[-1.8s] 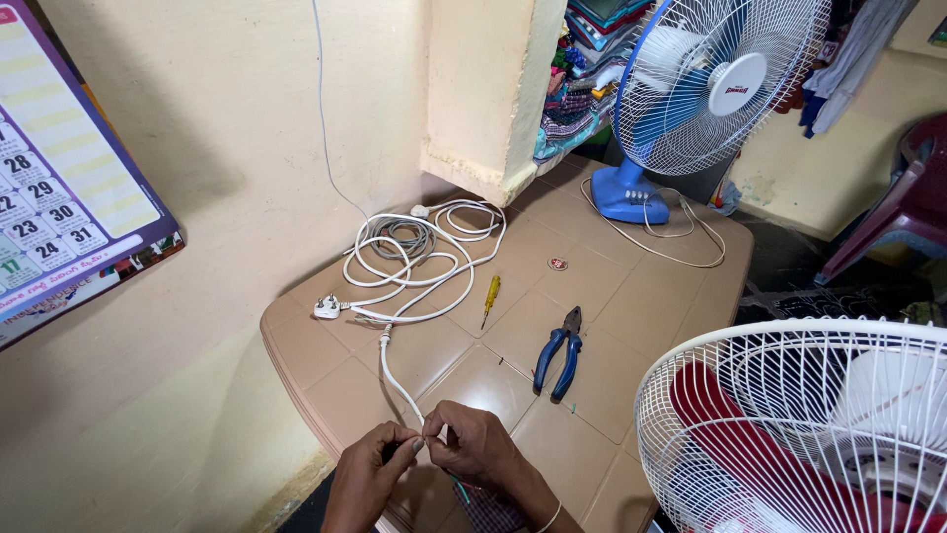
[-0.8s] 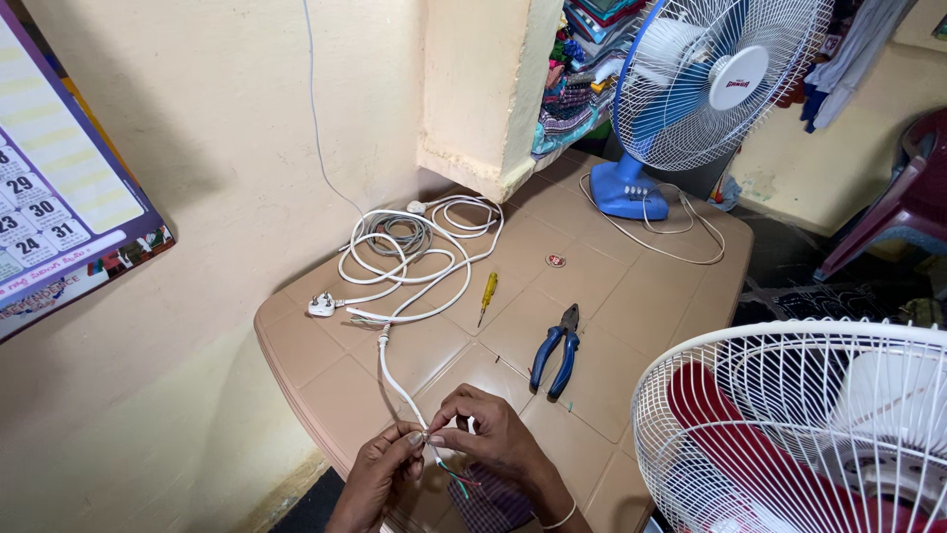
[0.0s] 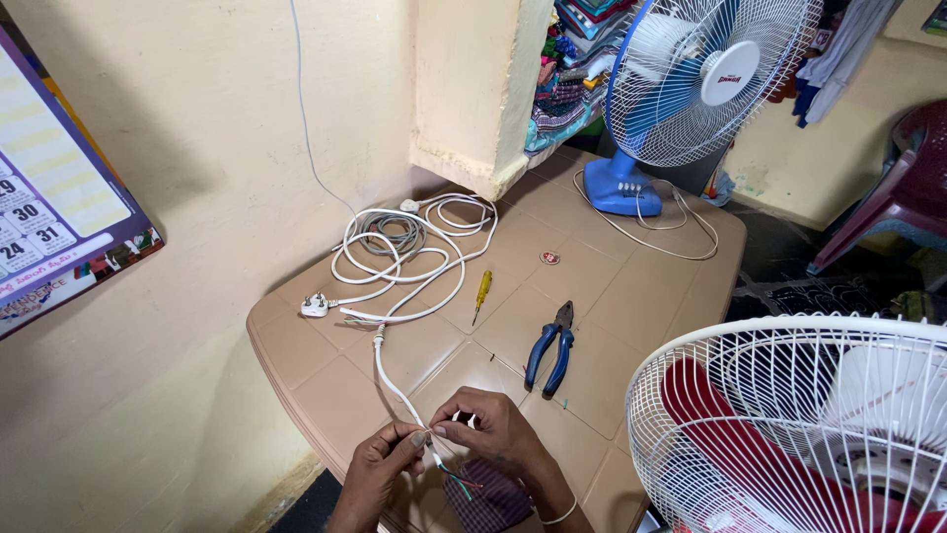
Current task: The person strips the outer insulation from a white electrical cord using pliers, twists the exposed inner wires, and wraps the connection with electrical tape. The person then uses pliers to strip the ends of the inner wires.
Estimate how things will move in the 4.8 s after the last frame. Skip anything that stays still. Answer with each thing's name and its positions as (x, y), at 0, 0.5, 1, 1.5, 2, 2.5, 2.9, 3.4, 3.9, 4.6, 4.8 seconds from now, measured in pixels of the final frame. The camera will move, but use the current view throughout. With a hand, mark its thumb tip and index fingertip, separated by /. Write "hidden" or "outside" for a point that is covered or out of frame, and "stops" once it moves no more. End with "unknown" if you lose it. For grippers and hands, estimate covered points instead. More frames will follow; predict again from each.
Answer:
left hand: (418, 436)/(427, 440) (415, 458)/(413, 466) (413, 479)/(408, 478) (410, 456)/(415, 461) (408, 459)/(414, 456) (394, 455)/(402, 454) (393, 452)/(396, 451) (394, 448)/(396, 453) (394, 451)/(391, 451) (402, 453)/(394, 455) (401, 448)/(396, 449)
right hand: (438, 429)/(439, 423) (448, 442)/(456, 435) (459, 434)/(466, 429) (434, 476)/(432, 466) (427, 424)/(432, 423) (409, 463)/(411, 450) (408, 459)/(413, 448) (412, 453)/(414, 443) stops

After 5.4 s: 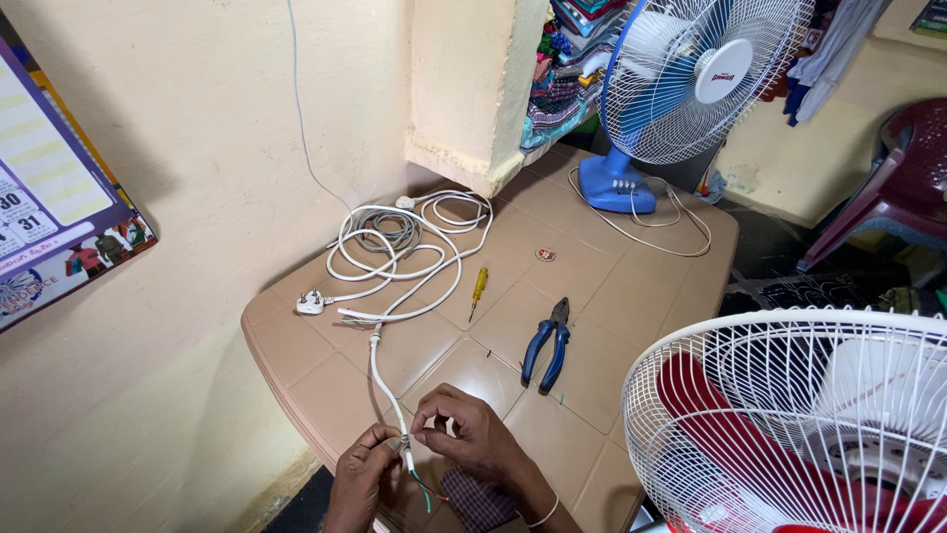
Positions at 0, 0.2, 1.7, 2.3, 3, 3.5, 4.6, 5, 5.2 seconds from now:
short white cord with exposed colored wires: (391, 395) (389, 395) (398, 390) (402, 394) (402, 398) (407, 389) (395, 386) (395, 375) (393, 369)
left hand: (393, 441)/(402, 442) (396, 438)/(405, 440) (411, 432)/(420, 430) (413, 435)/(420, 434) (407, 458)/(410, 460) (419, 443)/(425, 445) (440, 430)/(446, 429) (446, 396)/(453, 397) (442, 393)/(449, 393)
right hand: (420, 438)/(421, 429) (417, 445)/(414, 435) (432, 437)/(438, 424) (435, 431)/(433, 428) (458, 428)/(452, 429) (457, 421)/(458, 420) (487, 368)/(496, 355) (524, 367)/(547, 334) (532, 355)/(554, 326)

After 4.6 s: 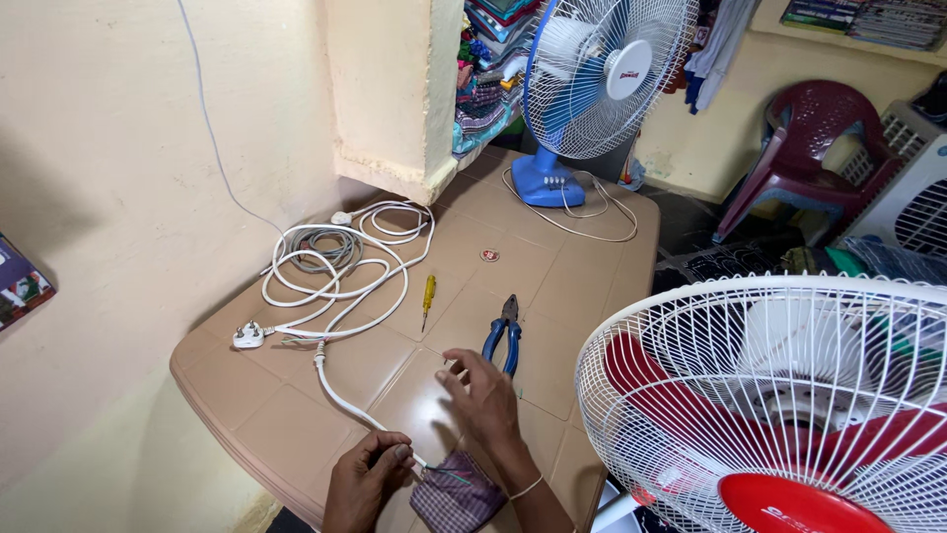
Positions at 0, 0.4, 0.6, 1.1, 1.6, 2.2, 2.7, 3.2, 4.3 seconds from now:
blue-handled pliers: (506, 329) (506, 332) (494, 329) (390, 381) (377, 381) (383, 398) (388, 392) (456, 431) (406, 495)
short white cord with exposed colored wires: (349, 409) (348, 398) (345, 392) (343, 388) (337, 389) stops
left hand: (401, 446)/(407, 444) (404, 411)/(411, 410) (399, 409)/(407, 407) (382, 396)/(406, 409) (377, 399)/(392, 408) (382, 408)/(395, 421) (390, 411)/(401, 411) (367, 433)/(361, 427) (372, 441)/(368, 431)
right hand: (442, 376)/(449, 362) (479, 369)/(497, 334) (485, 357)/(503, 325) (445, 385)/(433, 353) (375, 446)/(390, 404) (400, 438)/(407, 414) (404, 416)/(411, 402) (497, 486)/(465, 445) (457, 527)/(437, 527)

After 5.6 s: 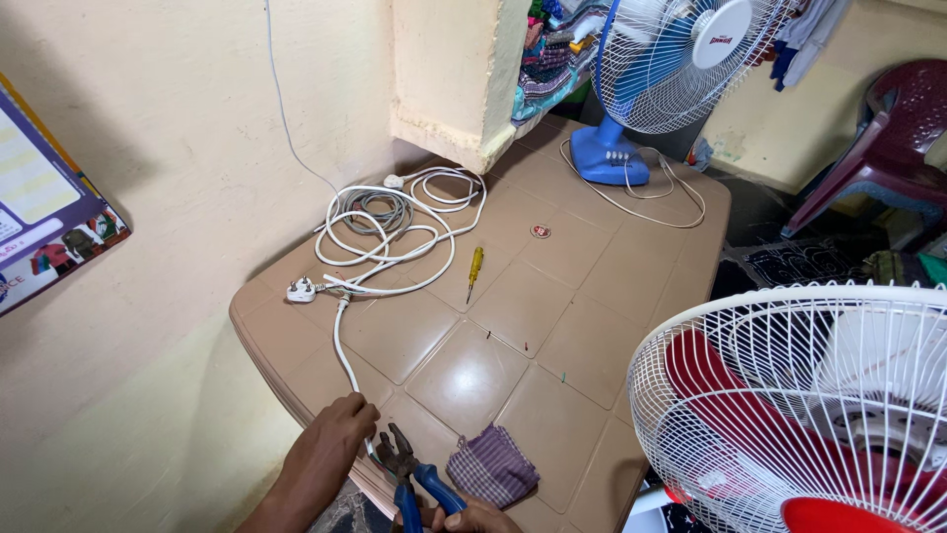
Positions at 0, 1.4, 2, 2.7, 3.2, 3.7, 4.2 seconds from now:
blue-handled pliers: (413, 480) (431, 460) (434, 458) (435, 459) (434, 458) (438, 462) (440, 465)
short white cord with exposed colored wires: (351, 378) (387, 375) (386, 374) (389, 374) (393, 371) (398, 369) (407, 370)
left hand: (364, 439)/(372, 423) (403, 423)/(405, 407) (400, 430)/(406, 409) (396, 430)/(393, 434) (395, 431)/(394, 426) (396, 431)/(391, 435) (397, 438)/(394, 439)
right hand: (460, 519)/(440, 494) (467, 505)/(450, 477) (465, 500)/(442, 469) (462, 507)/(446, 494) (462, 520)/(446, 496) (445, 494)/(440, 471) (446, 492)/(429, 496)

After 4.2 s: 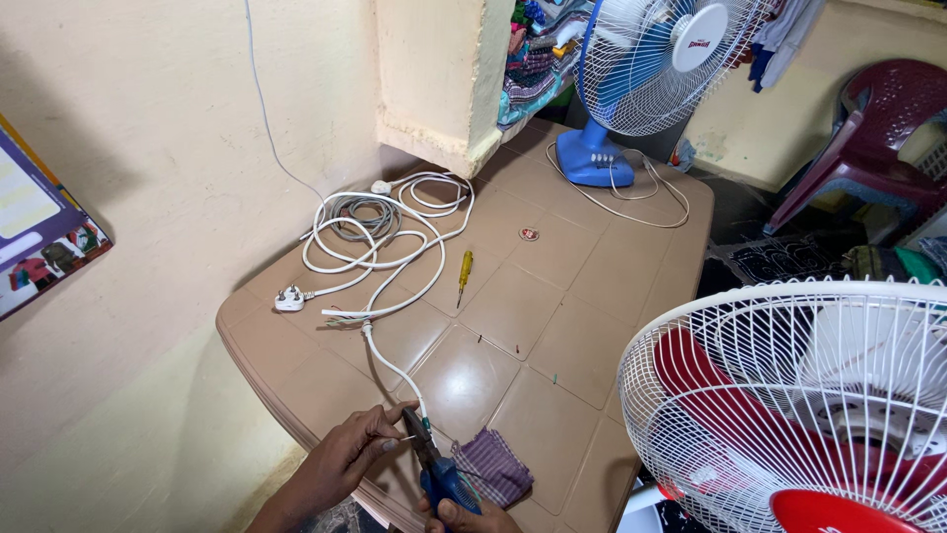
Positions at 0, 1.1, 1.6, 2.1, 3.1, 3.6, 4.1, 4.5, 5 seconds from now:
blue-handled pliers: (436, 469) (465, 447) (464, 461) (455, 465) (462, 462) (462, 477) (547, 444) (505, 380) (503, 374)
short white cord with exposed colored wires: (401, 375) (386, 401) (389, 400) (385, 399) (396, 400) (391, 402) (406, 411) (399, 418) (341, 395)
left hand: (392, 444)/(389, 445) (419, 432)/(425, 415) (441, 448)/(436, 413) (428, 427)/(432, 422) (357, 424)/(370, 448) (444, 452)/(460, 419) (441, 465)/(458, 444) (454, 463)/(460, 452) (371, 417)/(381, 404)
right hand: (443, 496)/(426, 501) (463, 494)/(449, 476) (478, 500)/(449, 491) (471, 500)/(442, 489) (456, 514)/(444, 485) (447, 510)/(435, 471) (528, 508)/(541, 425) (495, 425)/(521, 355) (496, 417)/(516, 358)

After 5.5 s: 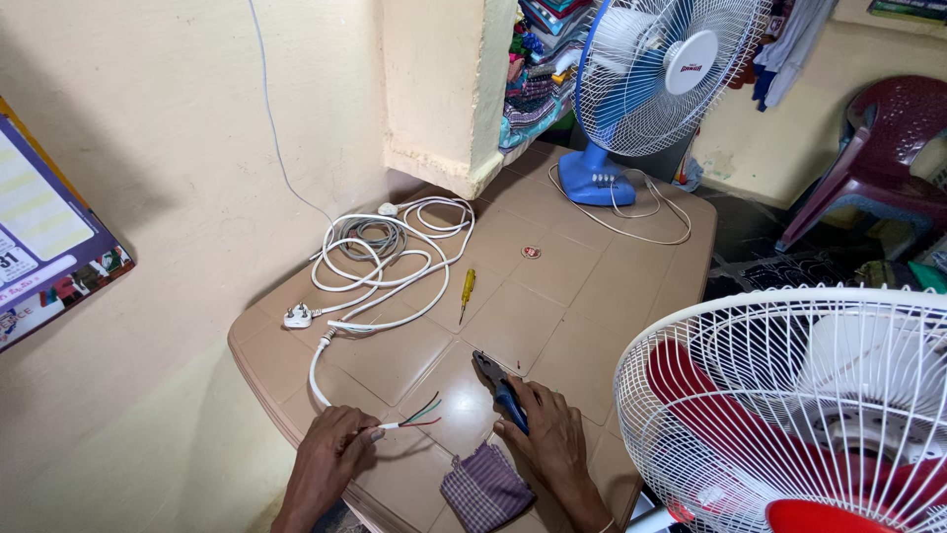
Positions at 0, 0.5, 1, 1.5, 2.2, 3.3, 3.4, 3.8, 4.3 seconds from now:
blue-handled pliers: (502, 391) (505, 395) (500, 391) (498, 395) (500, 403) (523, 308) (522, 307) (510, 308) (495, 304)
short white cord with exposed colored wires: (323, 401) (305, 363) stops
long coiled white cord with plug: (382, 281) (382, 281) (383, 278) (384, 280) (373, 274) (375, 260) (380, 257) (390, 255) (384, 250)
left hand: (377, 433)/(371, 430) (356, 348)/(353, 322) (412, 348)/(423, 336) (444, 305)/(454, 276) (449, 296)/(455, 291) (472, 315)/(473, 301) (479, 323)/(482, 307) (492, 328)/(499, 330) (473, 321)/(479, 328)
right hand: (495, 426)/(515, 375) (495, 426)/(517, 380) (494, 426)/(513, 389) (492, 428)/(514, 401) (502, 429)/(515, 412) (518, 316)/(517, 318) (519, 318)/(519, 320) (502, 317)/(504, 321) (498, 310)/(498, 323)

